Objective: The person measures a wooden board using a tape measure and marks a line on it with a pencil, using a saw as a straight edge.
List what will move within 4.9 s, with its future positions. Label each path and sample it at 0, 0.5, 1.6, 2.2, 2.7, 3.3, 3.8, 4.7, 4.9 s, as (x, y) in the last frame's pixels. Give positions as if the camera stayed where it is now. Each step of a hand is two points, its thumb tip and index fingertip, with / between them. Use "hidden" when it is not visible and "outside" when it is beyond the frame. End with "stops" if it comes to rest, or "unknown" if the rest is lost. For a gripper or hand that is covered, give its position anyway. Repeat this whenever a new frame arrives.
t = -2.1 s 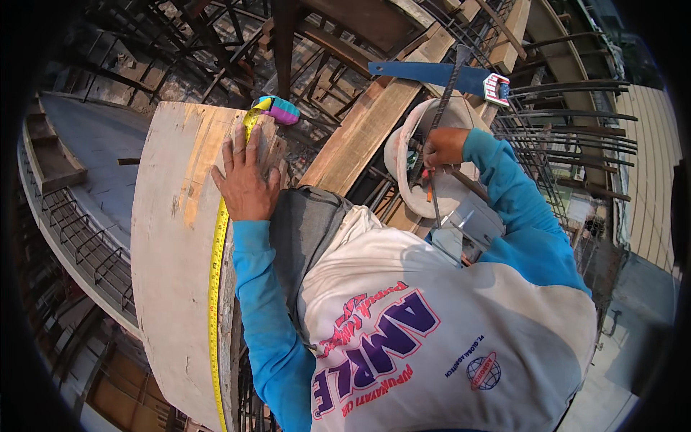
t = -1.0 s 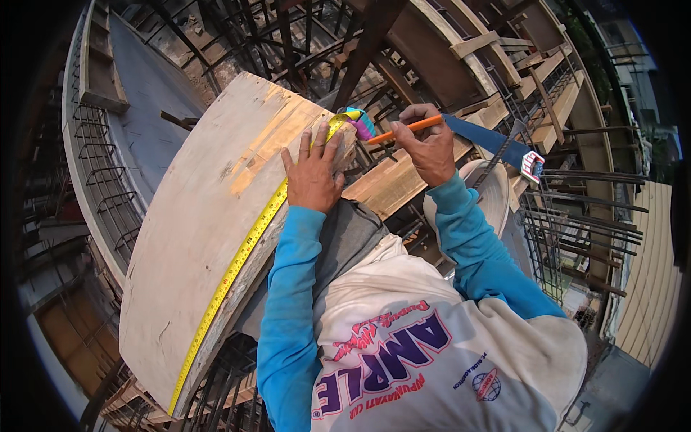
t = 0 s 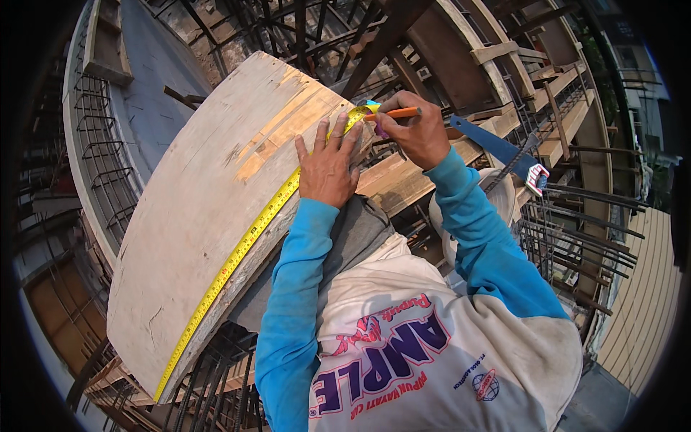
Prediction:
orange pencil: (392, 114) (391, 114) (392, 114) (393, 115) (446, 103) (400, 118) (401, 123) (348, 191) (337, 195)
pink and teal tape measure: (374, 114) (374, 113) (374, 114) (372, 109) (380, 117) (374, 115) (387, 124) (342, 217) (333, 217)
right hand: (382, 116)/(388, 112) (381, 117)/(387, 112) (383, 118)/(390, 113) (382, 116)/(387, 114) (433, 97)/(428, 94) (376, 132)/(386, 110) (383, 133)/(391, 116) (346, 219)/(352, 200) (336, 221)/(344, 205)

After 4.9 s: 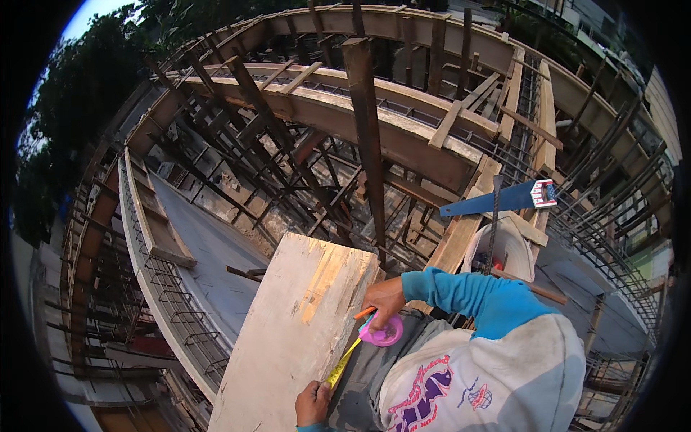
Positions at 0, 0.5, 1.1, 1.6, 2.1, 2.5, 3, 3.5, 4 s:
orange pencil: (367, 311) (347, 340) (331, 359) (354, 354) (479, 259) (475, 210) (437, 220) (460, 202) (469, 193)
pink and teal tape measure: (381, 328) (360, 353) (345, 375) (368, 375) (490, 284) (492, 294) stops
hand saw with flag-patterned handle: (503, 200) (503, 200) (503, 200) (503, 200) (503, 200) (503, 200) (499, 200) (510, 188) (511, 184)
left hand: (335, 390)/(329, 388) (319, 409)/(310, 401) (308, 420)/(295, 408) (350, 391)/(339, 380) (307, 351)/(287, 337) (305, 347)/(293, 339) stops
right hand: (376, 329)/(381, 317) (355, 360)/(365, 343) (336, 379)/(351, 371) (357, 372)/(369, 369) (479, 285)/(490, 276) (464, 219)/(467, 229) (448, 205)/(444, 208) (465, 179)/(462, 188) (471, 172)/(465, 175)

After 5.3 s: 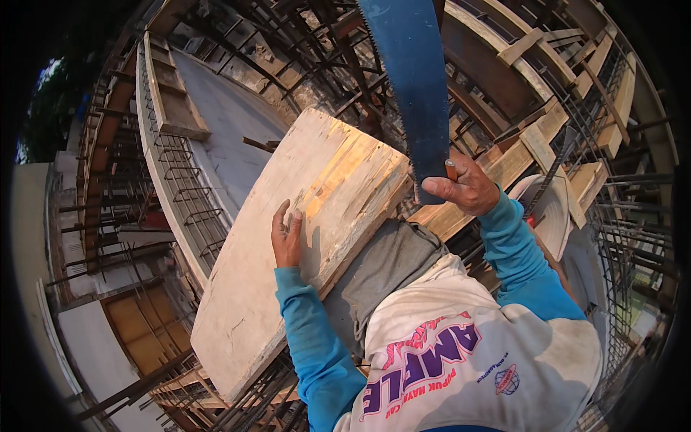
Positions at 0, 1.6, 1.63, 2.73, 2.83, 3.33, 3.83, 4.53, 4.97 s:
orange pencil: (451, 172) (420, 177) (420, 176) (418, 176) (418, 176) (422, 171) stops
hand saw with flag-patterned handle: (412, 65) (340, 143) (341, 144) (343, 145) (344, 146) (348, 143) stops
left hand: (298, 213)/(289, 203) (328, 151)/(317, 141) (328, 150)/(317, 141) (337, 154)/(313, 144) unknown
right hand: (430, 182)/(413, 162) (399, 179)/(405, 185) (400, 178)/(406, 184) (402, 178)/(406, 189) (402, 177)/(405, 188) (405, 173)/(409, 183) stops

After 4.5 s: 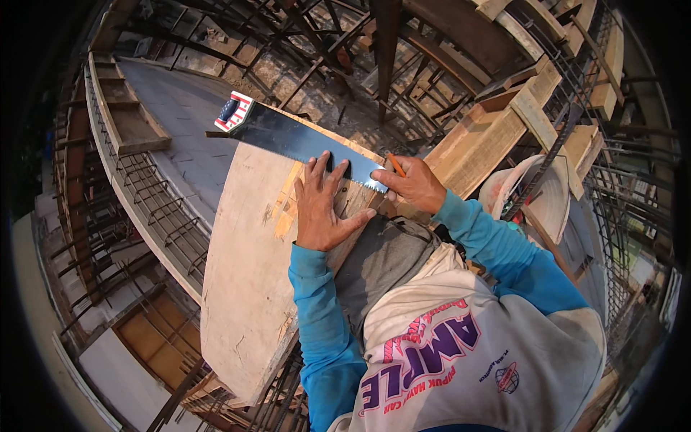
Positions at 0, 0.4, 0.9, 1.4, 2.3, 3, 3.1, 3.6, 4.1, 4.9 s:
orange pencil: (396, 165) (398, 163) (339, 87) (265, 87) (269, 83) (282, 87) (288, 89) (278, 87) (361, 113) (384, 124)
right hand: (376, 173)/(384, 181) (377, 168)/(383, 176) (338, 69)/(334, 94) (258, 83)/(270, 81) (262, 82)/(273, 80) (274, 86)/(291, 92) (279, 88)/(295, 95) (270, 85)/(283, 86) (352, 116)/(364, 119) (374, 128)/(387, 128)

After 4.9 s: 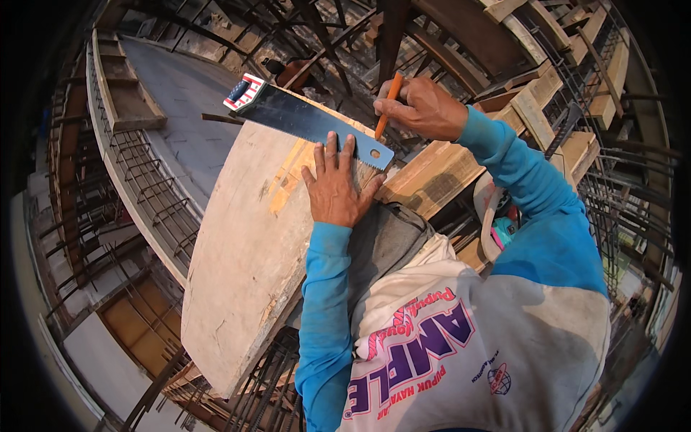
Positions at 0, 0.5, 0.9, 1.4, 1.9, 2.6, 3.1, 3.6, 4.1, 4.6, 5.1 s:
orange pencil: (389, 106) (376, 103) (333, 87) (360, 97) (394, 134) (313, 144) (240, 233) (423, 172) (517, 256) stops
hand saw with flag-patterned handle: (307, 121) (307, 120) (307, 120) (307, 121) (303, 119) (257, 121) (206, 151) (168, 190) (171, 179) (144, 172) (112, 203)
right hand: (379, 108)/(391, 111) (365, 104)/(374, 105) (318, 84)/(335, 87) (345, 89)/(361, 98) (377, 145)/(387, 149) (302, 104)/(320, 122) (236, 225)/(260, 234) (428, 144)/(415, 167) (476, 198)/(474, 190) (299, 150)/(287, 139) (316, 96)/(323, 51)

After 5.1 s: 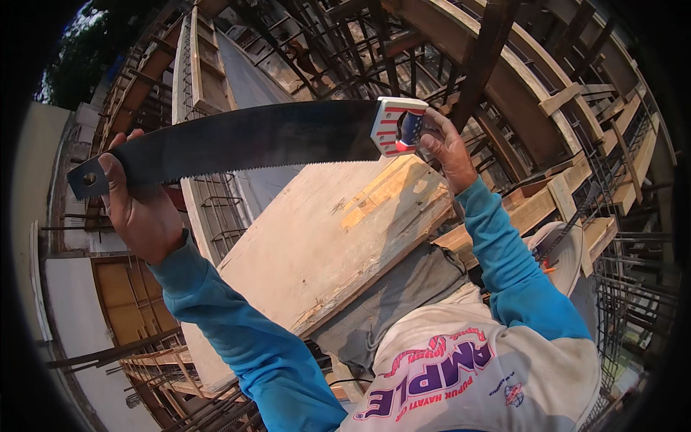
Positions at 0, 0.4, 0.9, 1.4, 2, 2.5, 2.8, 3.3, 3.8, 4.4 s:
hand saw with flag-patterned handle: (259, 136) (266, 164) (396, 67) (480, 147) (453, 156) (444, 160) (445, 163) (458, 168) (436, 181) (428, 177)
wide plywood board: (318, 248) (318, 248) (318, 248) (318, 248) (296, 268) (313, 250) (313, 253) (309, 255) (292, 259) (300, 260)
left hand: (105, 162)/(123, 133) (114, 165)/(134, 138) (278, 281)/(274, 263) (368, 386)/(364, 382) (279, 339)/(272, 337) (260, 224)/(254, 223) (257, 224)/(258, 233) (244, 228)/(246, 239) (205, 249)/(210, 260) (242, 235)/(244, 241)
right hand: (427, 139)/(428, 111) (415, 174)/(417, 159) (504, 152)/(497, 152) (478, 152)/(474, 147) (448, 174)/(454, 157) (440, 175)/(445, 163) (440, 177)/(443, 162) (453, 186)/(457, 169) (435, 197)/(436, 179) (422, 196)/(424, 181)

